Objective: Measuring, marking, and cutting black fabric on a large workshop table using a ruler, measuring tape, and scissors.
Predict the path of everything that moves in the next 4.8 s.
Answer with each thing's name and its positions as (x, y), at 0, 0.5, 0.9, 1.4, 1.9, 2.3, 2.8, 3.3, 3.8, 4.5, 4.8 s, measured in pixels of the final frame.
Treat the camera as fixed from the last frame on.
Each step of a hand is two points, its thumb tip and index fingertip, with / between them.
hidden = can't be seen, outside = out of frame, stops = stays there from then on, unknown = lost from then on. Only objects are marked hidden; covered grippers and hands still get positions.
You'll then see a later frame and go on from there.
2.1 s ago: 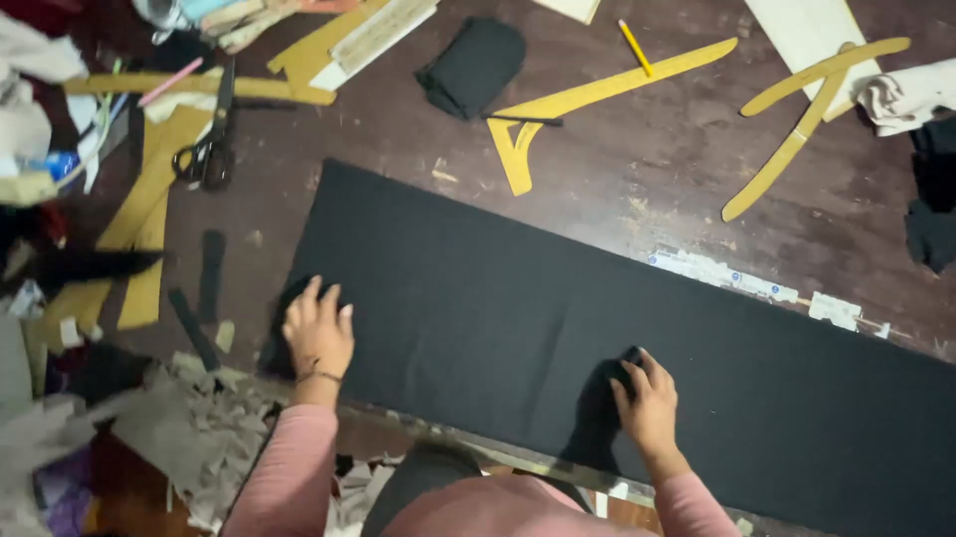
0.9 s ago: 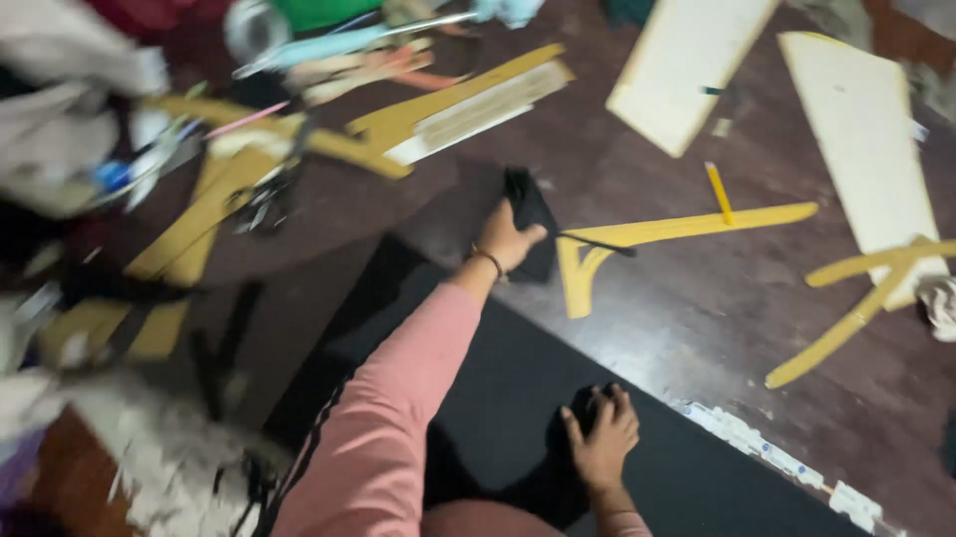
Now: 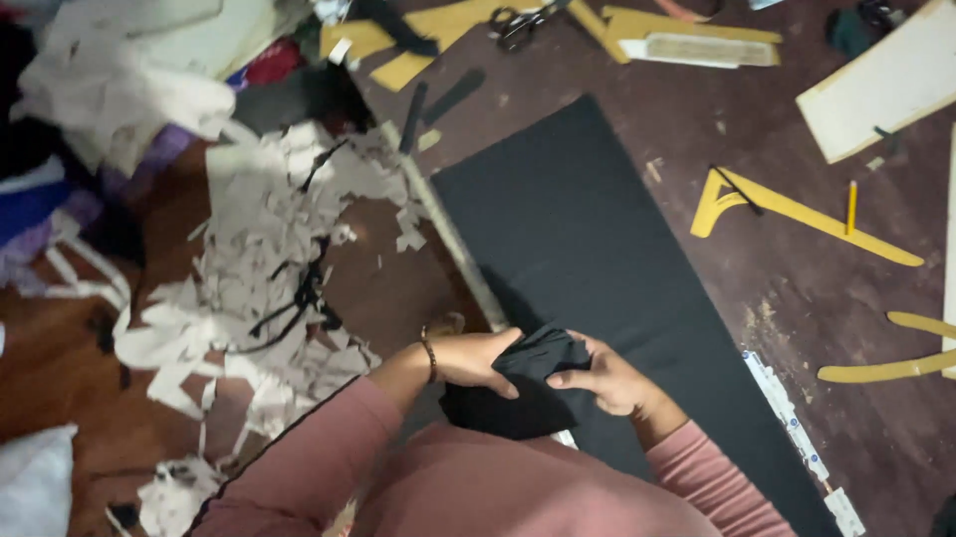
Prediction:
small bundle of black fabric pieces: (523, 385) (501, 429) (468, 401) (277, 355) (262, 428) (265, 454) (241, 422) (215, 384) (184, 342) (258, 293) (282, 389)
white fabric strip: hidden hidden hidden hidden hidden hidden hidden (155, 387) (130, 400) (314, 306) (294, 365)
left hand: (522, 397)/(522, 335) (522, 428)/(549, 399) (474, 416)/(510, 420) (335, 365)/(345, 352) (287, 415)/(283, 430) (280, 428)/(290, 452) unknown
right hand: (545, 381)/(544, 347) (562, 396)/(504, 422) (500, 380)/(476, 397) (294, 296)/(272, 309) (295, 311)/(304, 314) (296, 320)/(292, 315) (255, 383)/(256, 381) (149, 391)/(145, 392) (135, 375)/(124, 380) (352, 331)/(353, 320) (319, 354)/(325, 339)

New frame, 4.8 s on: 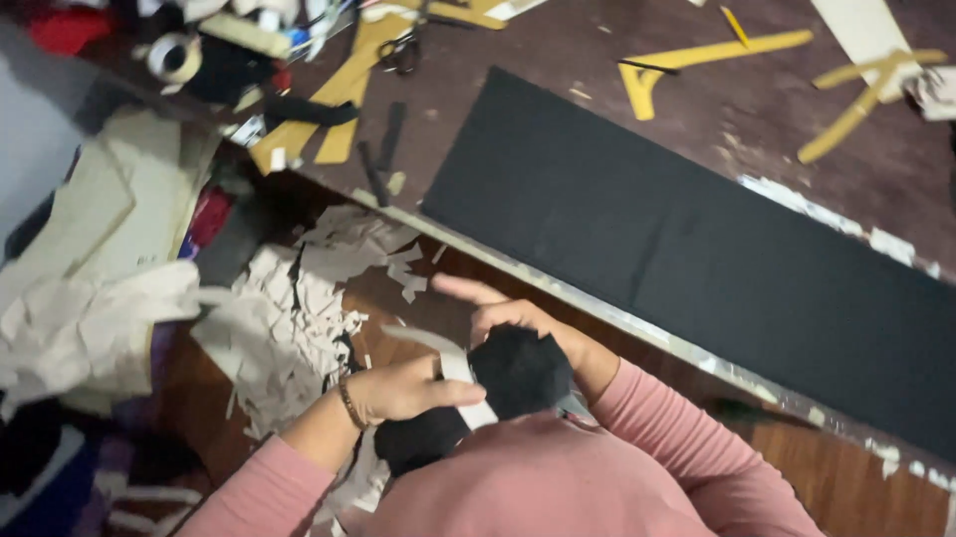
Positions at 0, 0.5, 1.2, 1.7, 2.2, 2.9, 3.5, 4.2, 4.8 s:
small bundle of black fabric pieces: (485, 392) (549, 385) (675, 428) (677, 445) (675, 429) (692, 432) (693, 441) (680, 424) (647, 424)
white fabric strip: (463, 385) (583, 417) (756, 418) (712, 408) (685, 356) (733, 401) (752, 421) (740, 437) (707, 434)
left hand: (479, 389)/(486, 393) (541, 334)/(514, 364) (710, 388)/(708, 413) (725, 396)/(714, 430) (672, 365)/(671, 381) (700, 382)/(699, 393) (703, 394)/(704, 407) (650, 368)/(664, 393) (627, 367)/(636, 390)
right hand: (483, 356)/(473, 348) (662, 342)/(643, 345) (817, 391)/(798, 389) (709, 358)/(691, 336) (717, 398)/(730, 389) (783, 412)/(788, 399) (812, 447)/(807, 446) (839, 488)/(851, 507) (837, 486)/(845, 503)

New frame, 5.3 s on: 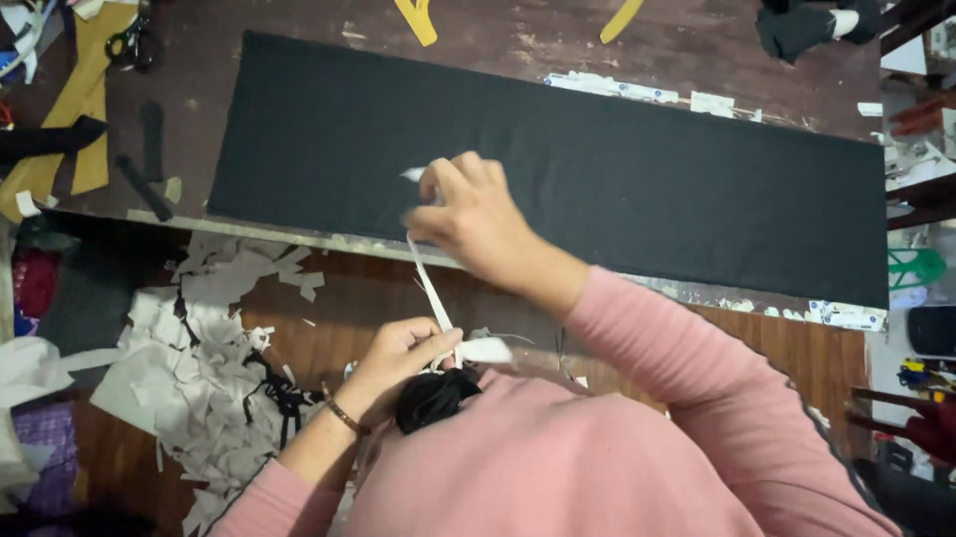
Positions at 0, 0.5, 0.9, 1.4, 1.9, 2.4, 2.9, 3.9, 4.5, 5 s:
small bundle of black fabric pieces: (435, 398) (428, 405) (448, 404) (449, 397) (400, 314) (320, 220) (139, 200) (70, 164) (81, 22) (236, 66)
white fabric strip: (447, 328) (439, 345) (461, 360) (462, 354) (413, 327) (310, 209) (137, 203) (72, 167) (85, 13) (244, 64)
pink striped pen: outside outside outside outside outside outside outside outside outside (229, 20)
left hand: (459, 330)/(452, 352) (429, 364)/(418, 346) (441, 360)/(434, 342) (451, 363)/(446, 357) (350, 307)/(356, 311) (311, 214)/(330, 211) (154, 222)/(151, 212) (88, 184)/(71, 169) (65, 26)/(78, 5) (207, 61)/(246, 49)
right hand: (421, 231)/(421, 217) (442, 348)/(449, 334) (461, 369)/(451, 361) (460, 347)/(460, 353) (422, 331)/(414, 309) (328, 223)/(351, 228) (118, 16)/(102, 13) (144, 37)/(133, 31) outside (203, 27)/(203, 34)

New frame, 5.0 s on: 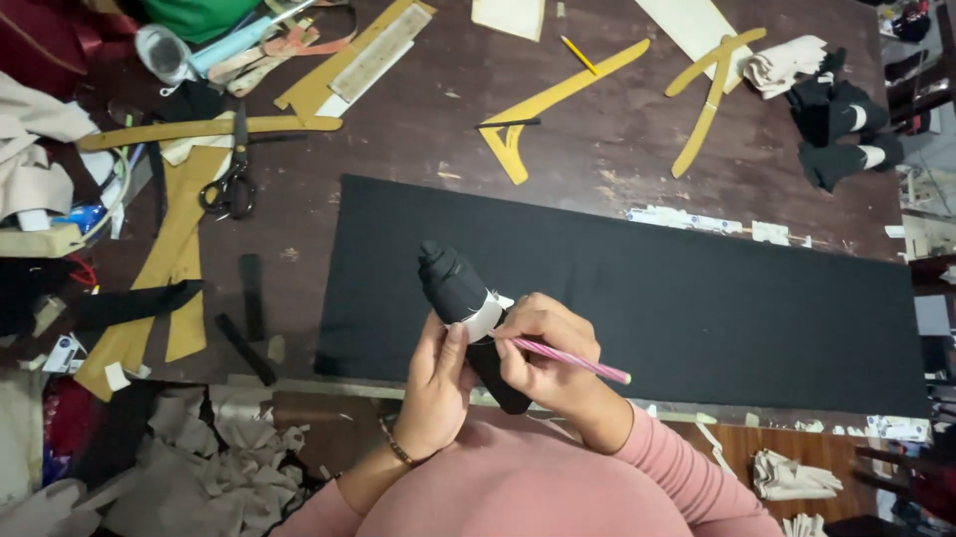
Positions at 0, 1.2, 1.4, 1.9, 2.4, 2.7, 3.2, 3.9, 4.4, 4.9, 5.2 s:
small bundle of black fabric pieces: (474, 319) (512, 307) (510, 304) (511, 289) stops
white fabric strip: (482, 318) (523, 309) (522, 304) (523, 291) stops
pink striped pen: (565, 357) (604, 348) (604, 338) (617, 312) (616, 292) (612, 285) (627, 286) (619, 288) (621, 280) stops
left hand: (456, 324)/(472, 293) (499, 313)/(501, 283) (503, 299)/(497, 272) (498, 293)/(494, 268) (491, 289)/(489, 262) (488, 290)/(489, 264) (497, 280)/(505, 250) (488, 291)/(502, 264) (490, 286)/(502, 259) stops
right hand: (501, 331)/(499, 337) (547, 323)/(540, 322) (546, 312)/(538, 315) (558, 287)/(549, 296) (558, 270)/(548, 281) (558, 265)/(549, 276) (569, 273)/(558, 285) (558, 272)/(548, 287) (565, 265)/(554, 280) (570, 269)/(558, 281) (574, 267)/(561, 280)

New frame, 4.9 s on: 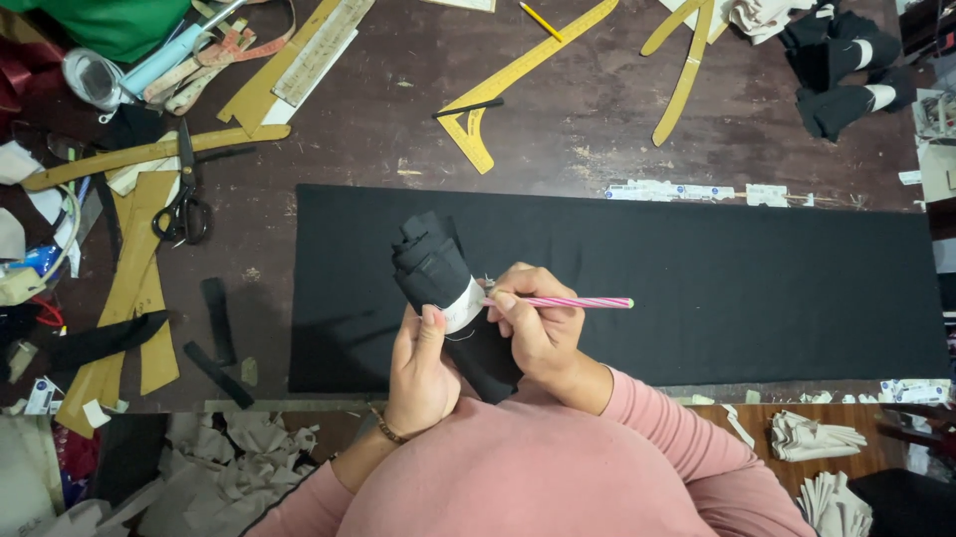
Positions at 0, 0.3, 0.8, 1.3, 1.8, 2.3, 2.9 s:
small bundle of black fabric pieces: (456, 304) (454, 304) (453, 307) (450, 311) (440, 316) (440, 318) (445, 284)
white fabric strip: (463, 306) (462, 306) (460, 310) (452, 319) (447, 320) (445, 321) (436, 276)
left hand: (431, 309)/(444, 272) (426, 311)/(440, 272) (424, 317)/(438, 276) (432, 319)/(453, 273) (441, 318)/(446, 277) (430, 322)/(437, 288) (455, 247)/(471, 235)
right hand: (503, 291)/(493, 303) (506, 289)/(496, 302) (509, 287)/(500, 303) (515, 289)/(507, 302) (504, 297)/(496, 310) (501, 298)/(493, 314) (515, 287)/(516, 257)

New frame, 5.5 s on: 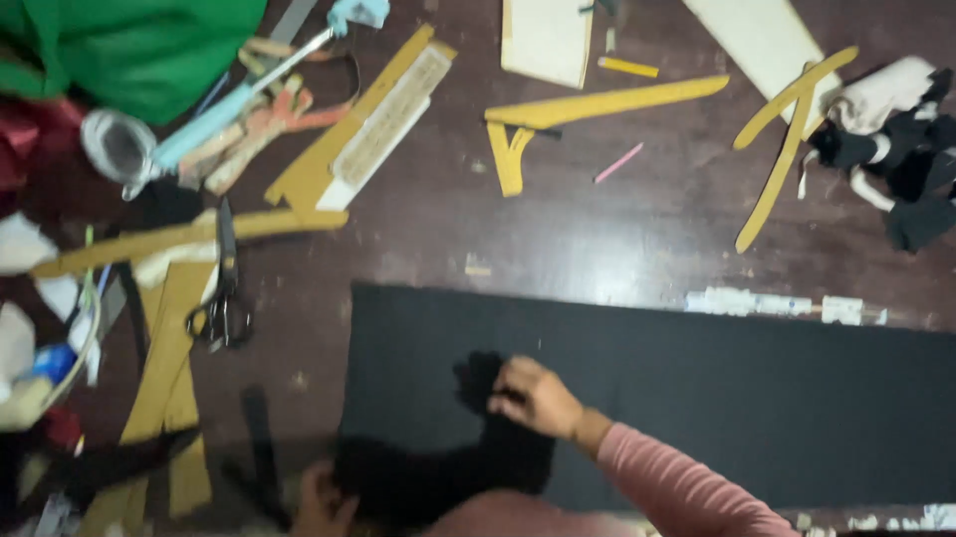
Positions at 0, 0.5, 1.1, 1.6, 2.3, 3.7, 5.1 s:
large black fabric sheet: (657, 406) (661, 418) (688, 432) (705, 351) (727, 221) (727, 221) (660, 201)
yellow L-shaped ruler: (575, 107) (575, 107) (575, 107) (575, 107) (558, 82) (558, 54) (560, 55)
thin black fabric strip: (530, 128) (530, 128) (530, 128) (530, 128) (499, 72) (503, 48) (506, 52)
white pattern board with tan edges: (547, 40) (547, 40) (547, 40) (547, 40) (547, 40) (700, 20) (681, 53)
left hand: (356, 488)/(333, 453) (349, 469)/(343, 455) (339, 367)/(340, 356) (440, 196)/(448, 183) (491, 108)/(489, 87) (500, 98)/(490, 61) (440, 137)/(430, 111)
right hand: (493, 402)/(496, 385) (701, 484)/(689, 470) (868, 411)/(858, 402) (778, 246)/(784, 240) (624, 156)/(611, 139) (771, 97)/(789, 44) (770, 229)/(768, 205)

